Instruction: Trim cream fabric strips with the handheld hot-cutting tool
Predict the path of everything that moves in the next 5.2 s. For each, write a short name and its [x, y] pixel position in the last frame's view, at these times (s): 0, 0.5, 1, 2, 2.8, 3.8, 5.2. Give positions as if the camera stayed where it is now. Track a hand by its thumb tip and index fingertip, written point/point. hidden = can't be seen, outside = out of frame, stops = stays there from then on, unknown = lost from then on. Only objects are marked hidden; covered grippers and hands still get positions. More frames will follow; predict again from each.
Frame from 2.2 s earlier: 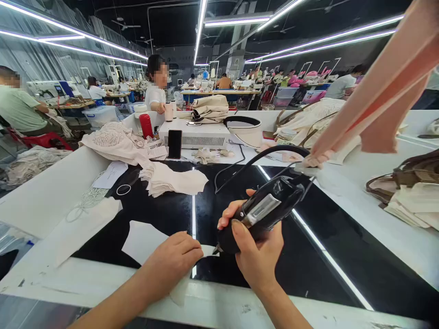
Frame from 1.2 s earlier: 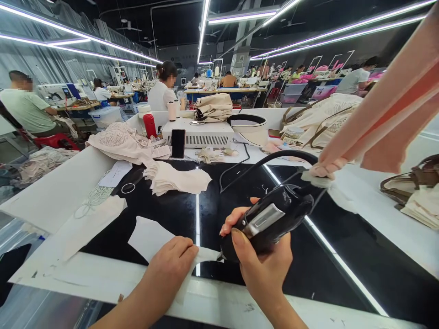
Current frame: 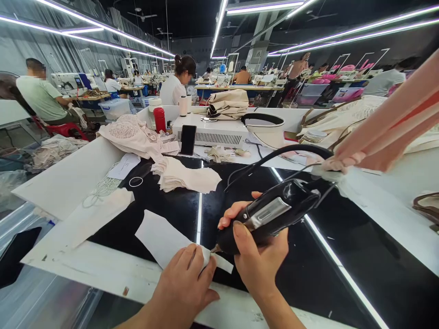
black handheld hot-cutting tool: [270, 215] [254, 207] [264, 222] [252, 210] [296, 228] [291, 239] [282, 223]
cream fabric piece: [174, 243] [173, 242] [176, 243] [179, 243] [178, 242] [179, 251] [178, 248]
left hand: [223, 292]/[214, 258] [222, 293]/[214, 258] [211, 293]/[206, 263] [212, 298]/[205, 264] [178, 250]/[195, 243] [185, 253]/[188, 243] [201, 269]/[211, 266]
right hand: [231, 215]/[253, 197] [221, 209]/[237, 199] [223, 221]/[248, 202] [217, 210]/[237, 191] [246, 227]/[266, 203] [244, 236]/[265, 213] [239, 222]/[258, 199]

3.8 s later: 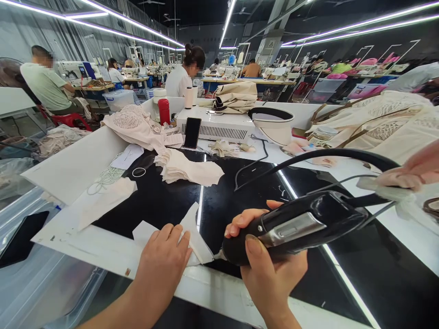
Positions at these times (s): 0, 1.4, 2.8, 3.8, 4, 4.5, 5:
black handheld hot-cutting tool: [294, 230] [285, 214] [279, 220] [265, 217] [264, 210] [258, 204] [253, 200]
cream fabric piece: [180, 239] [179, 236] [190, 242] [191, 240] [192, 240] [193, 241] [194, 252]
left hand: [185, 241]/[189, 232] [200, 257]/[210, 255] [204, 269]/[204, 253] [195, 268]/[204, 250] [194, 267]/[205, 251] [195, 266]/[206, 250] [190, 238]/[198, 239]
right hand: [245, 226]/[268, 205] [241, 212]/[261, 191] [237, 219]/[259, 198] [224, 216]/[245, 207] [223, 210]/[242, 203] [220, 204]/[239, 198] [216, 204]/[235, 196]

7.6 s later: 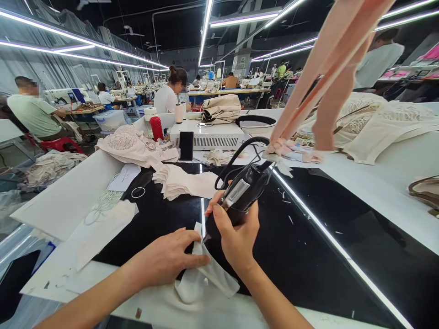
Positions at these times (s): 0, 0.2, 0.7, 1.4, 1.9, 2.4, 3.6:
black handheld hot-cutting tool: [239, 196] [239, 192] [289, 171] stops
cream fabric piece: [204, 274] [204, 273] [203, 267] [213, 247] [191, 180] stops
cream fabric piece: [108, 228] [108, 228] [108, 228] [108, 228] [108, 228] [108, 228] [99, 227]
left hand: [186, 256]/[210, 259] [185, 254]/[208, 254] [192, 240]/[195, 246] [181, 213]/[182, 224] [167, 169]/[169, 172] [167, 170]/[171, 171] [142, 181]/[142, 183]
right hand: [212, 201]/[224, 195] [215, 200]/[225, 195] [281, 217]/[301, 202] [205, 229]/[203, 240] [203, 176]/[205, 180] [203, 179]/[201, 178] [197, 193]/[188, 191]

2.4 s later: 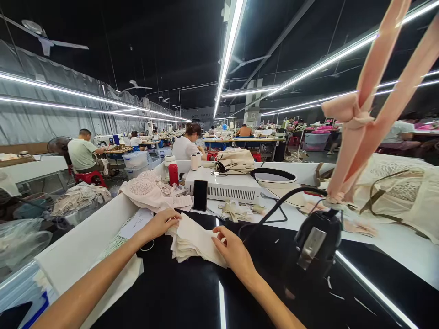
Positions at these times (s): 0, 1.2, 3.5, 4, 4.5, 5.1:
black handheld hot-cutting tool: [314, 247] [314, 247] [314, 247] [314, 247] [307, 256] [296, 271]
cream fabric piece: [120, 282] [92, 291] outside outside outside outside
left hand: [177, 219]/[181, 221] [150, 229]/[150, 230] [216, 319]/[215, 317] outside outside outside
right hand: [215, 238]/[213, 235] [208, 255]/[197, 250] unknown

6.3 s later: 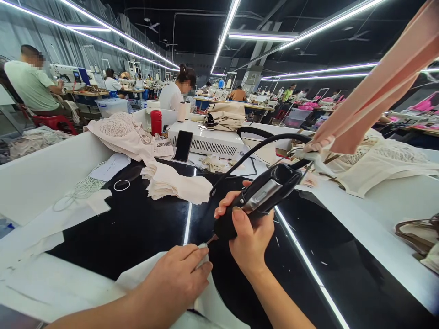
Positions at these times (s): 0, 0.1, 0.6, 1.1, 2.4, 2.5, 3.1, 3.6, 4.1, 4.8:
black handheld hot-cutting tool: [261, 197] [261, 198] [263, 198] [261, 200] [312, 243] [322, 255] [350, 272] [337, 267] [332, 261] [347, 273]
cream fabric piece: [189, 285] [189, 285] [189, 285] [189, 285] [191, 282] [191, 282] [173, 266] [167, 262] stops
left hand: [211, 272]/[212, 263] [210, 272]/[211, 263] [209, 272]/[211, 264] [208, 270]/[211, 263] [186, 265]/[195, 260] [191, 276]/[199, 268] [199, 302]/[205, 288] outside/[223, 304] outside/[225, 304] outside/[227, 306]
right hand: [230, 204]/[243, 188] [231, 204]/[244, 188] [233, 202]/[246, 187] [231, 204]/[243, 190] [275, 252]/[280, 219] [282, 265]/[284, 227] [309, 289]/[310, 243] [296, 279]/[301, 242] [291, 271]/[300, 238] [301, 284]/[306, 245]

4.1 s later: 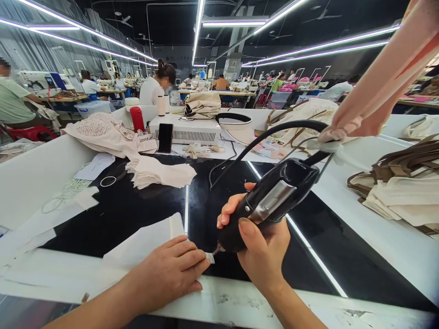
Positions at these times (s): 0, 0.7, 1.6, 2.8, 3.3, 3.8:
black handheld hot-cutting tool: [270, 203] [276, 208] [279, 208] [269, 202] [263, 208] [275, 206]
left hand: [204, 285]/[209, 263] [206, 284]/[210, 263] [192, 253]/[197, 255] [193, 259]/[199, 262] [195, 257]/[202, 257] [195, 254]/[199, 256]
right hand: [236, 212]/[247, 190] [241, 219]/[249, 193] [242, 220]/[251, 194] [230, 211]/[244, 188] [227, 216]/[238, 191] [236, 215]/[247, 192]

